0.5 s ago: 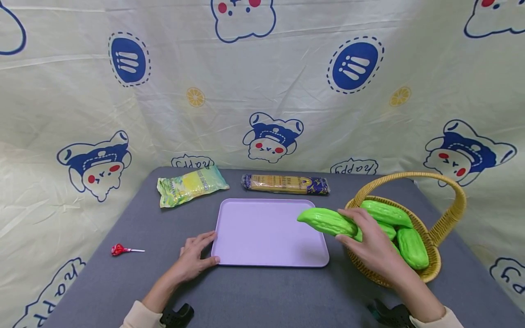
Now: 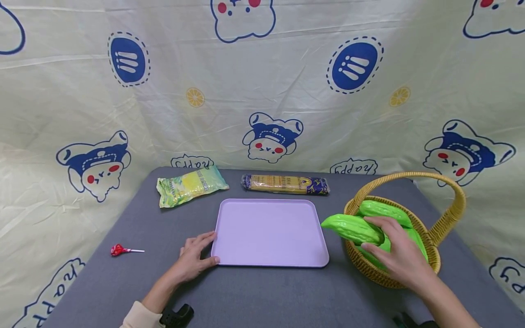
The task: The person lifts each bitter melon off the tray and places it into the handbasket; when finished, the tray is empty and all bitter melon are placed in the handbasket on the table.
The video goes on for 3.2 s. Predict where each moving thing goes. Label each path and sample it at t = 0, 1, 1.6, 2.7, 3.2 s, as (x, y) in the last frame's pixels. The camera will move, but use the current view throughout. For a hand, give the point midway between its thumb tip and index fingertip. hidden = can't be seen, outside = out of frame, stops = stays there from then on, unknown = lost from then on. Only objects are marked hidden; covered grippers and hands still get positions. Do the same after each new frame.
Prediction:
green bitter melon: (354, 229) (385, 227) stops
right hand: (368, 229) (401, 225) stops

